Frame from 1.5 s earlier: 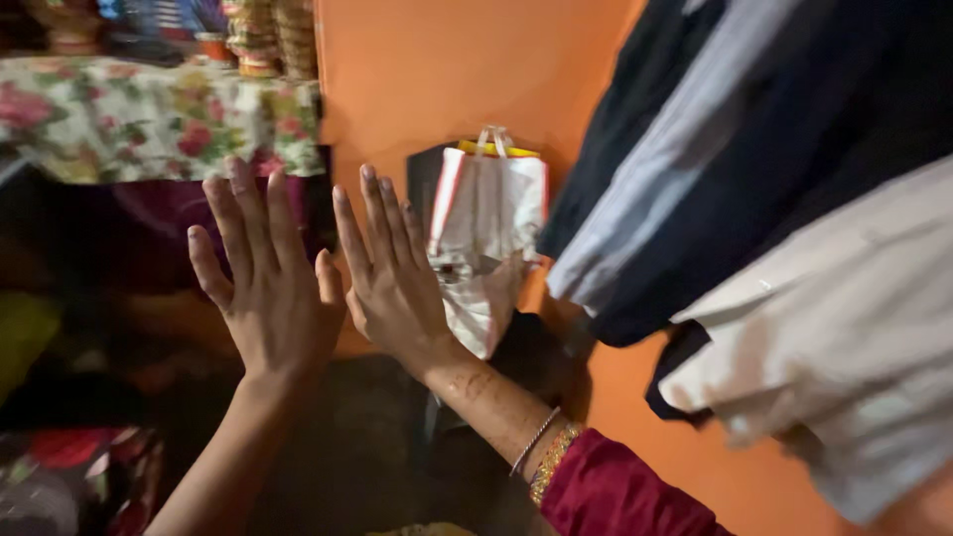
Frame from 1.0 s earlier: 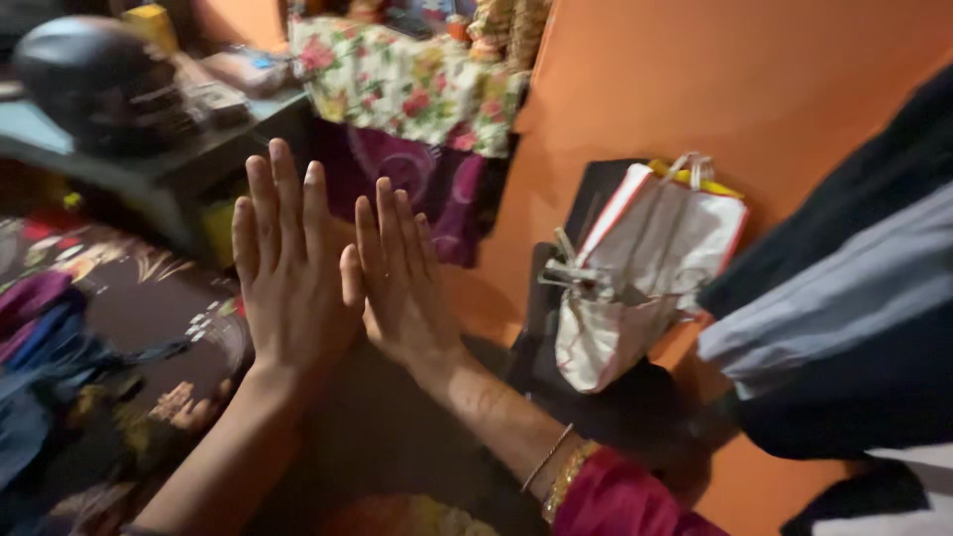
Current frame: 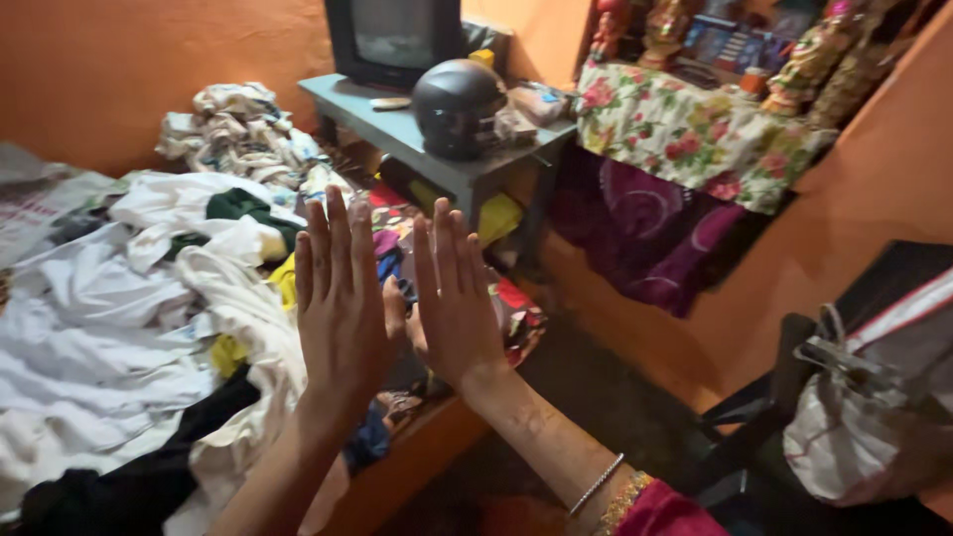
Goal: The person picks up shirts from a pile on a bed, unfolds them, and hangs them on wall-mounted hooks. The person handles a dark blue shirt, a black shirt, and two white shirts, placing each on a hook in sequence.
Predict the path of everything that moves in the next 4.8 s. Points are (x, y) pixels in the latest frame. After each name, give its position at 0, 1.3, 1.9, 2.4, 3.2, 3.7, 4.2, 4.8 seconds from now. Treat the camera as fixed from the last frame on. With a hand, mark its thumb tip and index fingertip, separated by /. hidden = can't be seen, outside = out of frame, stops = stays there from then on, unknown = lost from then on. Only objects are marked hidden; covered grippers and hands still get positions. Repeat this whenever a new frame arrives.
white dotted shirt: (27, 454) (27, 454) (27, 454) (27, 454) outside outside outside outside
left hand: (389, 287)/(358, 208) (40, 221)/outside outside outside outside outside outside outside
right hand: (423, 309)/(428, 220) (111, 264)/(51, 191) outside outside outside outside outside outside

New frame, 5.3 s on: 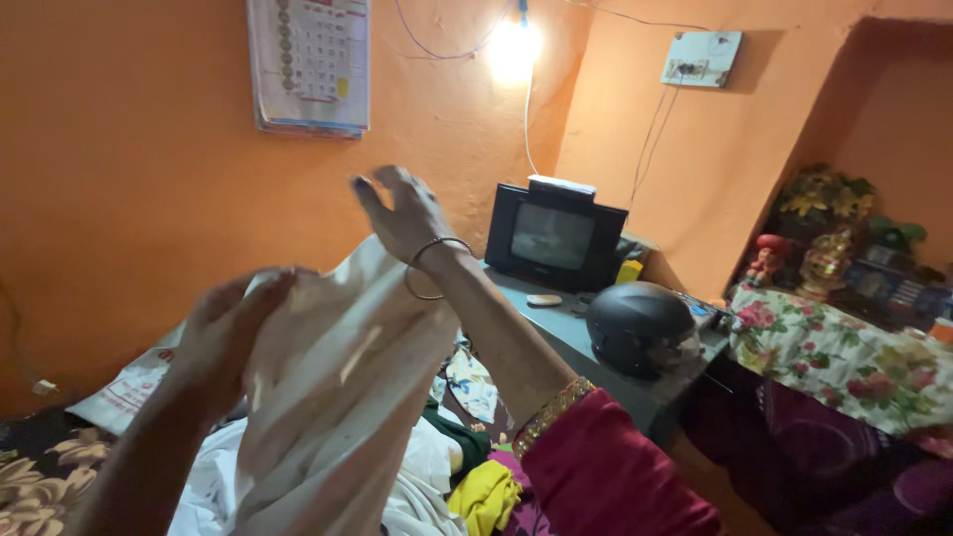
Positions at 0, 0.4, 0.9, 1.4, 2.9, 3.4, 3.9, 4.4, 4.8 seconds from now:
white dotted shirt: (340, 402) (367, 379) (459, 314) (426, 432) hidden hidden outside outside outside
left hand: (278, 278)/(308, 285) (286, 204)/(310, 212) (314, 117)/(336, 138) (324, 219)/(323, 247) unknown
right hand: (357, 184)/(376, 183) (347, 275)/(352, 271) (447, 180)/(439, 180) (504, 252)/(492, 253) unknown

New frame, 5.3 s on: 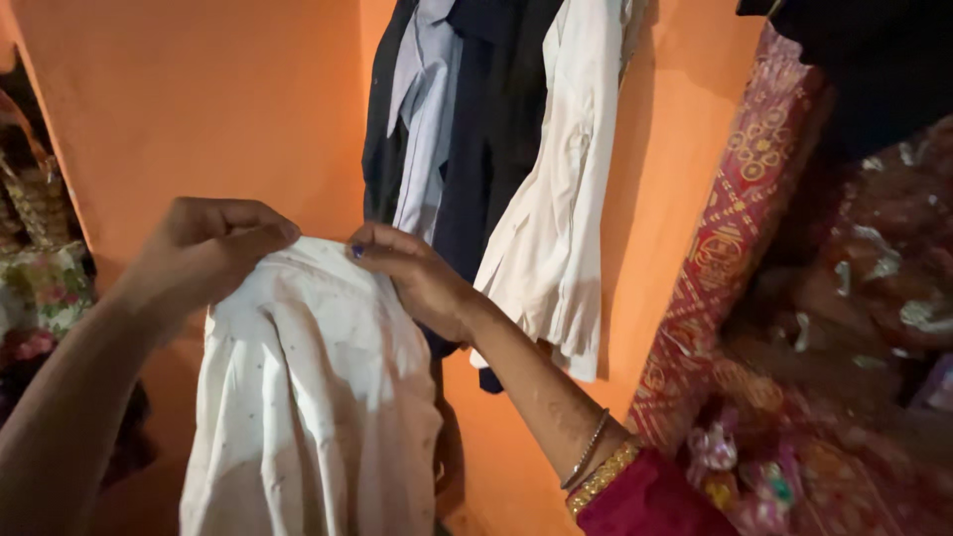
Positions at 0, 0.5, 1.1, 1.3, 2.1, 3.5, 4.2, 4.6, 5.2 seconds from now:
white dotted shirt: (316, 395) (439, 281) (448, 191) (443, 150) (495, 92) (611, 32) (611, 25) (609, 34) (589, 47)
left hand: (287, 233)/(302, 237) (400, 185)/(394, 194) (418, 100)/(407, 98) (421, 70)/(411, 66) (475, 3)/(490, 15) outside outside outside outside
right hand: (364, 253)/(347, 252) (433, 153)/(429, 157) (450, 75)/(446, 78) (456, 35)/(453, 39) outside outside outside outside outside

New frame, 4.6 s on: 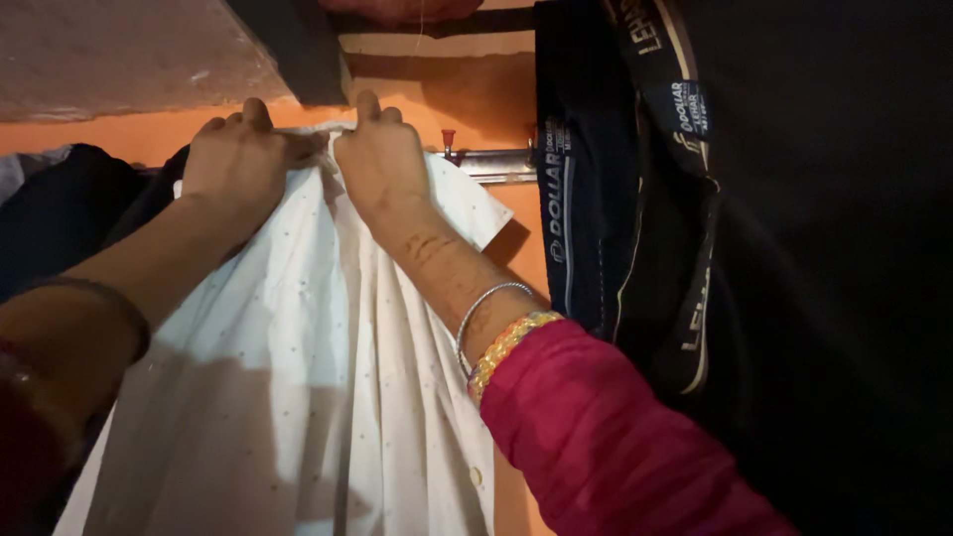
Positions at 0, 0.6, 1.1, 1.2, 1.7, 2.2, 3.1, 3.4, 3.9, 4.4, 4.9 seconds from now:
white dotted shirt: (305, 357) (269, 378) (272, 367) (261, 359) (254, 359) (271, 391) (275, 469) (268, 458) (253, 530) outside outside
left hand: (286, 158)/(318, 142) (284, 173)/(299, 163) (265, 167)/(278, 139) (246, 138)/(248, 115) (253, 162)/(250, 163) (273, 204)/(274, 188) (275, 285)/(251, 239) (261, 247)/(255, 258) (270, 312)/(250, 315) (267, 396)/(233, 334) (254, 458)/(237, 416)
right hand: (373, 161)/(368, 148) (334, 204)/(338, 187) (354, 230)/(345, 199) (354, 212)/(342, 175) (330, 189)/(322, 161) (320, 213)/(320, 199) (297, 294)/(320, 232) (311, 285)/(322, 250) (297, 326)/(326, 271) (290, 396)/(328, 334) (273, 455)/(326, 383)

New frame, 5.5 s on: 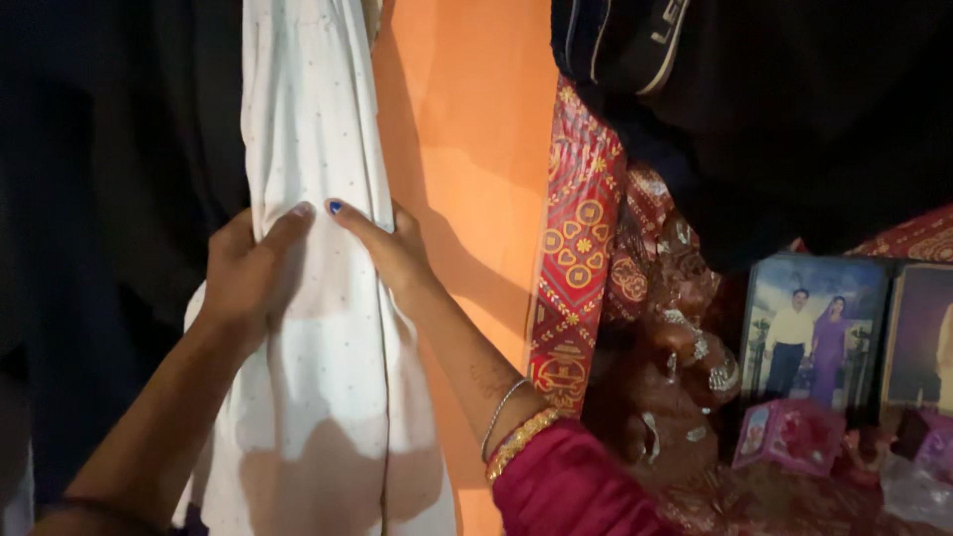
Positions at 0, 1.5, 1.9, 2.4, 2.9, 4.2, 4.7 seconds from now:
white dotted shirt: (320, 298) (303, 397) (304, 423) (314, 399) stops
left hand: (300, 218)/(296, 212) (290, 474)/(288, 468) (294, 517)/(276, 494) outside/(210, 501) (220, 412)/(149, 332) unknown
right hand: (333, 212)/(337, 198) (292, 524)/(331, 454) outside/(364, 474) outside/(351, 509) (243, 454)/(241, 375) unknown

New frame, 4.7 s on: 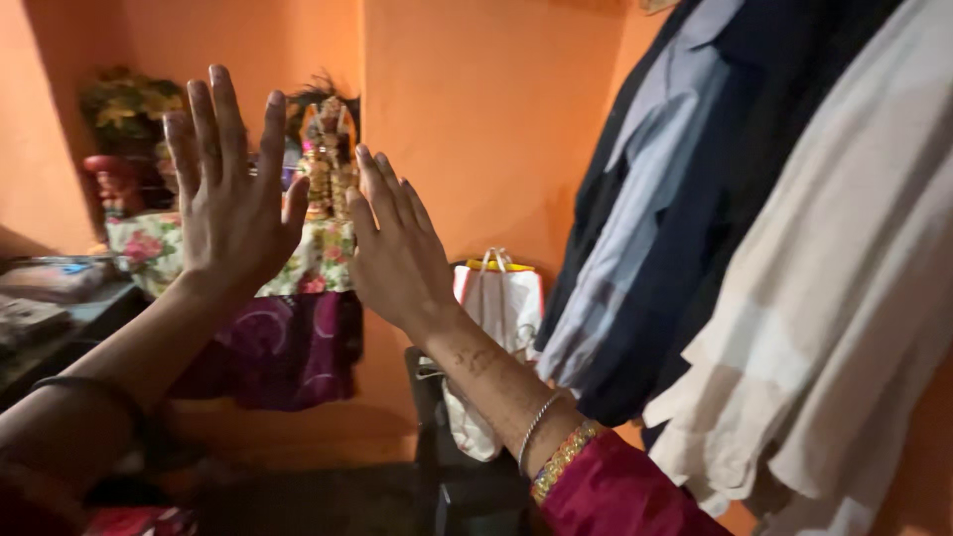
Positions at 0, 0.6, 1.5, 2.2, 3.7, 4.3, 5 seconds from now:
left hand: (308, 181)/(274, 95) outside unknown
right hand: (364, 239)/(357, 195) outside outside unknown

